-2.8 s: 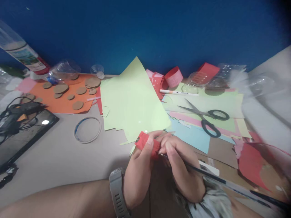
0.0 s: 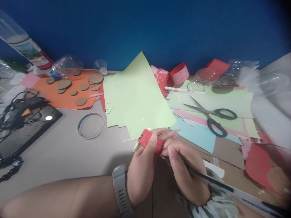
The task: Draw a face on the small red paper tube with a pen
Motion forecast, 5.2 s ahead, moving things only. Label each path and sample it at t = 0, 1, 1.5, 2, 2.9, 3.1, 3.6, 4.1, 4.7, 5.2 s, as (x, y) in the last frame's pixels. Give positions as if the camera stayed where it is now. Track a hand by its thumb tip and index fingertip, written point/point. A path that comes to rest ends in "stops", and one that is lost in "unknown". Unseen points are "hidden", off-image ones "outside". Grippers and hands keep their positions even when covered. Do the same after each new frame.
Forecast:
black ballpoint pen: (216, 183) (235, 174) (233, 176) (230, 176) (228, 173) (228, 172) (225, 172) (224, 173) (222, 176) (221, 177)
left hand: (155, 128)/(173, 131) (158, 128)/(176, 137) (161, 128)/(168, 132) (155, 127)/(162, 129) (159, 128)/(169, 133) (158, 128)/(168, 134) (159, 128)/(170, 136) stops
right hand: (164, 142)/(165, 162) (185, 128)/(174, 150) (180, 129)/(171, 149) (176, 129)/(169, 146) (171, 126)/(170, 146) (172, 125)/(169, 145) (174, 129)/(166, 146) (174, 134)/(167, 151) (177, 135)/(169, 152) (176, 136)/(169, 154)

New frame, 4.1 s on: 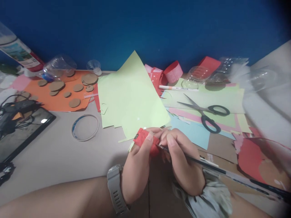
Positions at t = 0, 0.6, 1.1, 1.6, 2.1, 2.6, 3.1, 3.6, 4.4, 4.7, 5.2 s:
black ballpoint pen: (216, 169) (213, 172) (212, 173) (210, 174) (210, 174) (210, 175) (208, 179) (208, 179) (207, 179) (207, 180) (221, 171)
right hand: (168, 133)/(162, 150) (170, 134)/(164, 151) (170, 135)/(164, 153) (169, 138)/(162, 154) (170, 138)/(162, 154) (168, 138)/(162, 156) (164, 142)/(161, 160) (164, 142)/(160, 160) (161, 142)/(161, 161) (157, 145)/(160, 162) (174, 133)/(166, 153)

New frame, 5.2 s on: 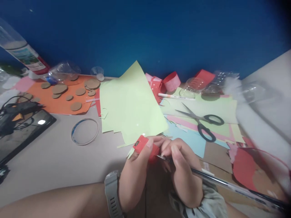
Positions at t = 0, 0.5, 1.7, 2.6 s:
black ballpoint pen: (215, 180) (221, 179) (217, 179) (214, 178)
left hand: (153, 135)/(166, 143) (151, 133)/(163, 137) (149, 132)/(166, 142) (150, 134)/(165, 140)
right hand: (172, 141)/(164, 160) (168, 134)/(162, 153) (164, 133)/(162, 153) (166, 137)/(163, 157)

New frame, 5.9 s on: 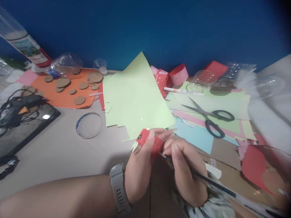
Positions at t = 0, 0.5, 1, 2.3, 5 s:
black ballpoint pen: (216, 185) (220, 188) (219, 189) (210, 190) (231, 174)
left hand: (154, 127)/(171, 133) (155, 127)/(172, 132) (154, 126)/(172, 132) (153, 128)/(171, 134) (155, 129)/(162, 150)
right hand: (172, 144)/(164, 161) (171, 142)/(165, 162) (169, 142)/(163, 162) (161, 147)/(164, 165) (186, 131)/(168, 148)

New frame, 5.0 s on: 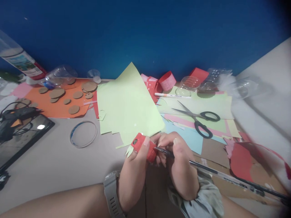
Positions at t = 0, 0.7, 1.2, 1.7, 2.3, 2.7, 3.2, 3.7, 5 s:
black ballpoint pen: (213, 173) (212, 174) (212, 173) (212, 177) (209, 177) (207, 176) (203, 174) hidden (202, 175)
right hand: (173, 134)/(160, 151) (173, 137)/(158, 153) (173, 136)/(160, 152) (163, 131)/(158, 150) (162, 133)/(159, 151) (165, 134)/(160, 151) (164, 136)/(156, 152) unknown

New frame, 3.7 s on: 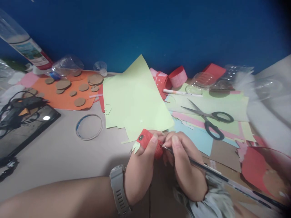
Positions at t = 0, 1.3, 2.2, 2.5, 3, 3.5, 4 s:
black ballpoint pen: hidden (215, 178) (221, 178) (222, 179) (221, 178) (220, 178) (223, 177)
left hand: (157, 131)/(165, 142) (157, 131)/(165, 140) (155, 129)/(172, 144) (151, 129)/(169, 130) (155, 126)/(157, 148) (151, 127)/(161, 145) (158, 131)/(163, 146)

